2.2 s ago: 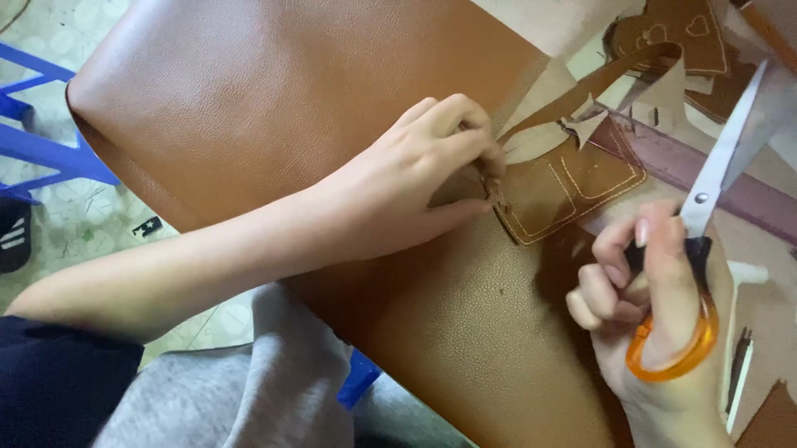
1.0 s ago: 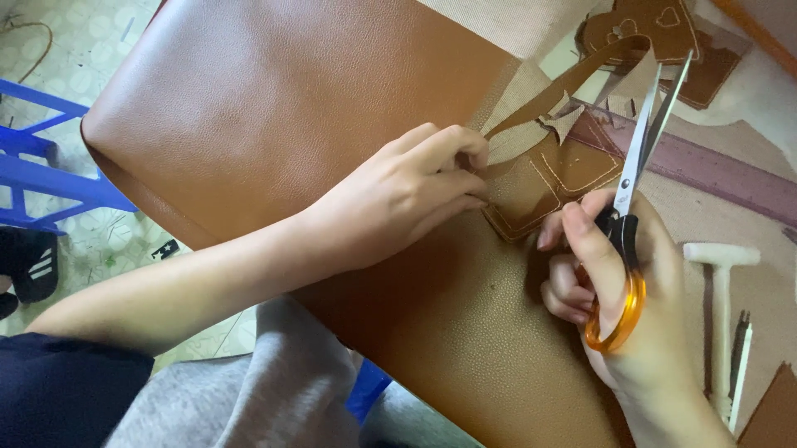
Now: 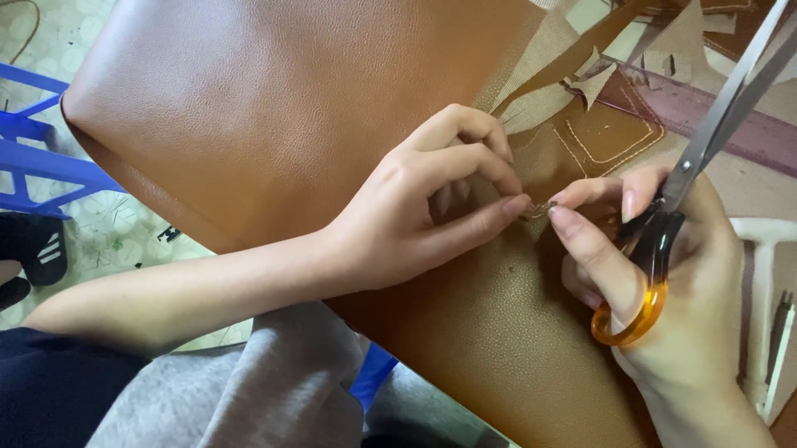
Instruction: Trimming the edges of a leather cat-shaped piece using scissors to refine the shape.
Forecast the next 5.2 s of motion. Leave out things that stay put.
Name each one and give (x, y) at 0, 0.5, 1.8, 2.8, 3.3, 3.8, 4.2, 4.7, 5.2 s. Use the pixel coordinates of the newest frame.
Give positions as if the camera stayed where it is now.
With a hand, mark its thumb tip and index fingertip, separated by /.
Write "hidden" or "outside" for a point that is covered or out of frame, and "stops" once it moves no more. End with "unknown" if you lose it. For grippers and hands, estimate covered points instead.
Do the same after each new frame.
orange and black handled scissors: (677, 184) (668, 185) (540, 248) (535, 249) (535, 249) (533, 249) (536, 246) (679, 184) (692, 177)
small cat-shaped leather piece: (537, 209) (540, 217) (490, 160) (484, 162) (486, 162) (483, 162) (486, 158) (540, 215) (541, 212)
left hand: (518, 207)/(512, 202) (528, 236)/(525, 223) (489, 171)/(479, 182) (487, 170)/(477, 182) (488, 171)/(477, 182) (486, 174)/(477, 182) (486, 169)/(480, 179) (529, 228)/(529, 224) (532, 233)/(523, 220)
right hand: (562, 217)/(627, 217) (554, 222)/(623, 224) (522, 307)/(526, 300) (504, 294)/(520, 299) (503, 293)/(520, 299) (501, 290)/(521, 301) (518, 287)/(524, 304) (563, 222)/(629, 222) (572, 215)/(641, 219)

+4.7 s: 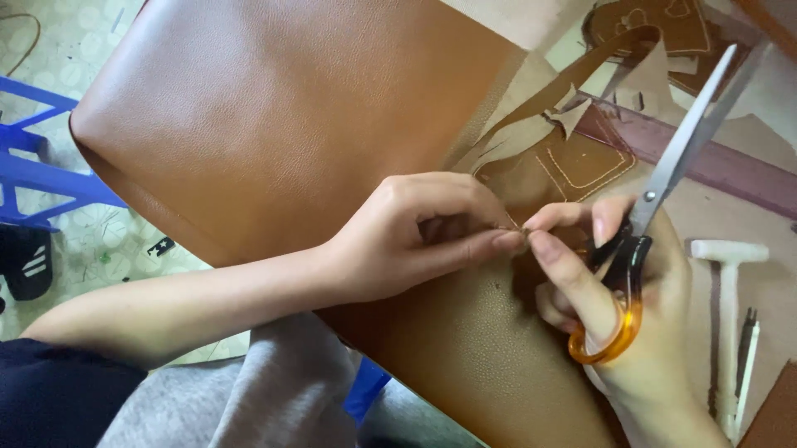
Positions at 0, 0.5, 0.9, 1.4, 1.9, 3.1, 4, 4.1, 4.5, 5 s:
orange and black handled scissors: (645, 209) (657, 202) (639, 204) (636, 206) (616, 210) (531, 241) (524, 243) (530, 239) (527, 243) (520, 243)
small cat-shaped leather piece: (523, 235) (524, 232) (519, 226) (517, 226) (495, 196) (475, 138) (476, 159) (477, 156) (476, 146) (479, 159)
left hand: (512, 247)/(512, 243) (515, 251)/(507, 239) (508, 228)/(505, 229) (501, 219)/(500, 221) (485, 197)/(489, 202) (454, 140)/(465, 143) (462, 161)/(463, 170) (461, 156)/(462, 164) (459, 148)/(466, 148) (465, 159)/(466, 167)
right hand: (544, 241)/(603, 242) (553, 235)/(614, 240) (543, 243)/(599, 241) (539, 244)/(597, 241) (547, 246)/(551, 228) (547, 306)/(496, 213) (519, 303)/(496, 216) (524, 304)/(502, 210) (524, 303)/(500, 211) (516, 302)/(489, 212)

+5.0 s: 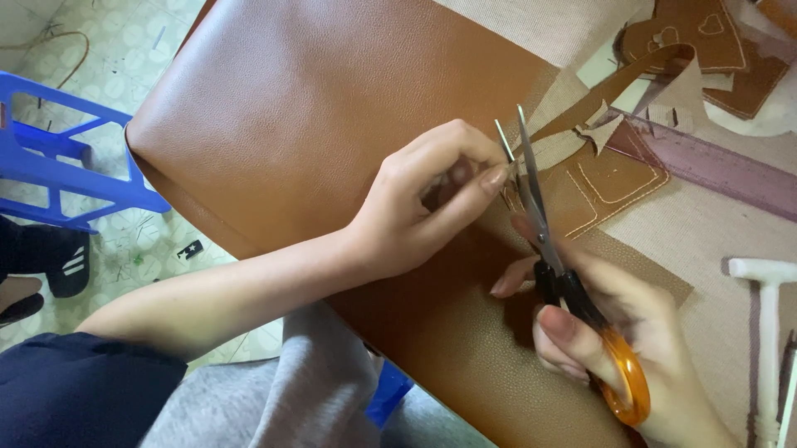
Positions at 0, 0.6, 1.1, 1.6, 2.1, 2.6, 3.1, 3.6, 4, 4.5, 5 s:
orange and black handled scissors: (550, 255) (544, 254) (544, 254) (542, 253) (544, 252) (546, 253) (542, 252) (536, 245) stops
small cat-shaped leather piece: (512, 173) (513, 198) (515, 202) (510, 196) (515, 205) (519, 208) (516, 205) (517, 204) (511, 194) (513, 197) (502, 183)
left hand: (499, 172)/(499, 180) (506, 195)/(506, 201) (509, 204)/(508, 208) (500, 190)/(503, 199) (508, 204)/(510, 210) (513, 207)/(514, 215) (508, 199)/(510, 207) (505, 209)/(510, 216) (499, 198)/(493, 208) (505, 200)/(497, 206) (494, 175)/(486, 183)
right hand: (547, 314)/(518, 224) (527, 310)/(515, 231) (528, 312)/(512, 247) (526, 311)/(505, 249) (528, 309)/(510, 253) (539, 308)/(540, 234) (530, 311)/(534, 253) (504, 311)/(538, 242) (504, 317)/(531, 243) stops

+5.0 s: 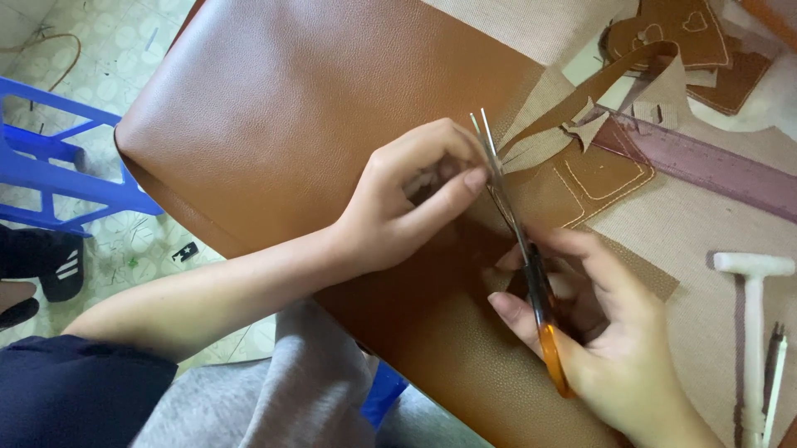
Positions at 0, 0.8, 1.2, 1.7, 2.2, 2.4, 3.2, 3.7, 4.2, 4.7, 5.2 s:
orange and black handled scissors: (524, 245) (526, 256) (539, 260) (590, 229) (586, 229) (585, 231) (573, 243) (581, 246) (605, 243) (633, 237) (608, 243)
small cat-shaped leather piece: (489, 182) (468, 125) (463, 123) (502, 182) (528, 239) (531, 246) (530, 250) (531, 251) (533, 249) (535, 252) (512, 167)
left hand: (481, 173)/(474, 182) (457, 136)/(459, 142) (446, 128)/(456, 140) (489, 181)/(499, 180) (513, 234)/(518, 233) (516, 248)/(526, 242) (516, 253)/(530, 247) (519, 252)/(526, 249) (518, 252)/(524, 250) (519, 252)/(527, 246) (498, 181)/(505, 174)
right hand: (499, 311)/(519, 242) (509, 321)/(516, 246) (520, 320)/(524, 239) (533, 286)/(588, 217) (537, 267)/(595, 224) (542, 268)/(601, 228) (535, 281)/(583, 235) (542, 264)/(602, 235) (545, 258)/(624, 235) (548, 259)/(629, 229) (568, 298)/(583, 244)

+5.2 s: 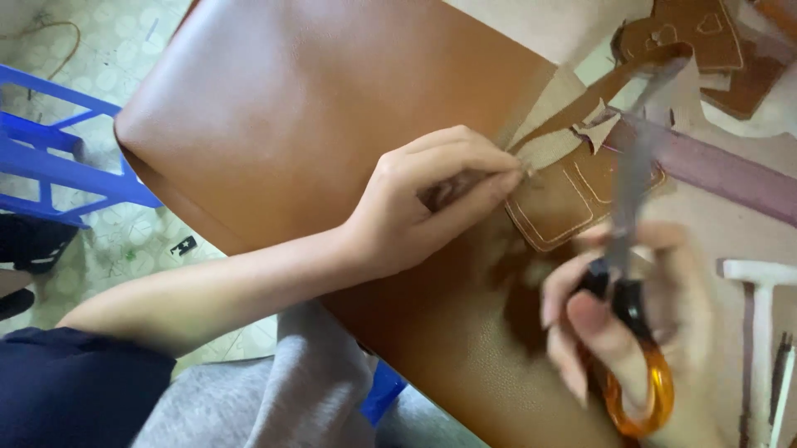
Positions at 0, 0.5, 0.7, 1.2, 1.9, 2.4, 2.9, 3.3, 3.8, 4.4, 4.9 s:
orange and black handled scissors: (621, 249) (558, 273) (557, 274) (548, 275) (586, 255) (590, 260) (582, 263) (559, 272) (552, 270) (545, 272) (534, 265)
small cat-shaped leather piece: (524, 169) (513, 159) (511, 159) (506, 171) (525, 185) (511, 166) (503, 157) (507, 169) (518, 189) (513, 202) (504, 192)
left hand: (509, 183)/(517, 175) (494, 167)/(501, 160) (495, 166)/(501, 161) (495, 172)/(494, 176) (503, 187)/(512, 183) (490, 171)/(498, 170) (486, 164)/(486, 165) (496, 172)/(492, 180) (509, 194)/(509, 194) (510, 216)/(506, 218) (496, 193)/(483, 205)
right hand: (580, 304)/(595, 248) (531, 322)/(538, 275) (526, 322)/(538, 278) (520, 326)/(526, 281) (588, 299)/(582, 270) (607, 303)/(552, 264) (589, 310)/(544, 272) (542, 322)/(539, 281) (521, 317)/(546, 285) (511, 318)/(540, 284) (495, 311)/(525, 273)

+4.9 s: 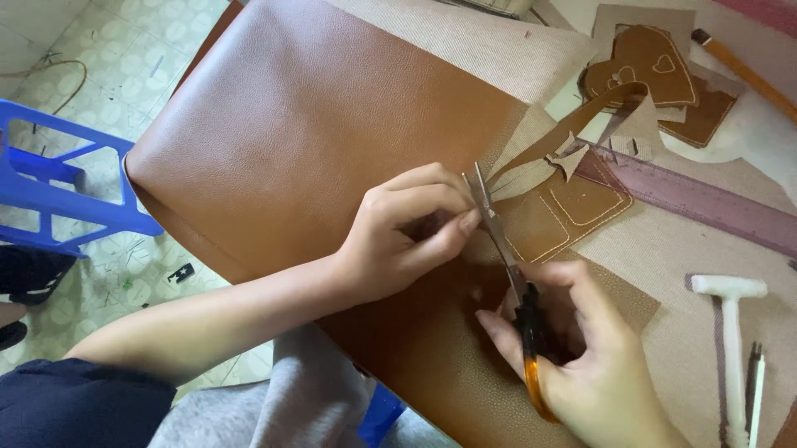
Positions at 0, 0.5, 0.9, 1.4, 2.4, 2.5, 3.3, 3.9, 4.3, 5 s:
orange and black handled scissors: (517, 281) (514, 281) (515, 280) (517, 279) (618, 210) (621, 215) (620, 226) (607, 226) stops
small cat-shaped leather piece: (483, 214) (480, 210) (484, 220) (488, 229) (597, 139) (596, 137) (600, 139) (589, 140) (590, 147) (589, 152)
left hand: (476, 215)/(465, 226) (471, 212)/(461, 221) (475, 218)/(470, 229) (478, 228)/(478, 235) (584, 136)/(596, 163) (584, 139)/(587, 158) (590, 142)/(576, 169) (578, 141)/(559, 169) (584, 147)/(569, 171) (580, 152)/(556, 184)
right hand: (482, 326)/(509, 289) (478, 328)/(502, 286) (475, 325)/(506, 291) (482, 326)/(508, 290) (588, 242)/(614, 226) (588, 243)/(616, 225) (571, 262)/(609, 234) (561, 256)/(600, 239) (566, 248)/(599, 234) (561, 256)/(590, 233)

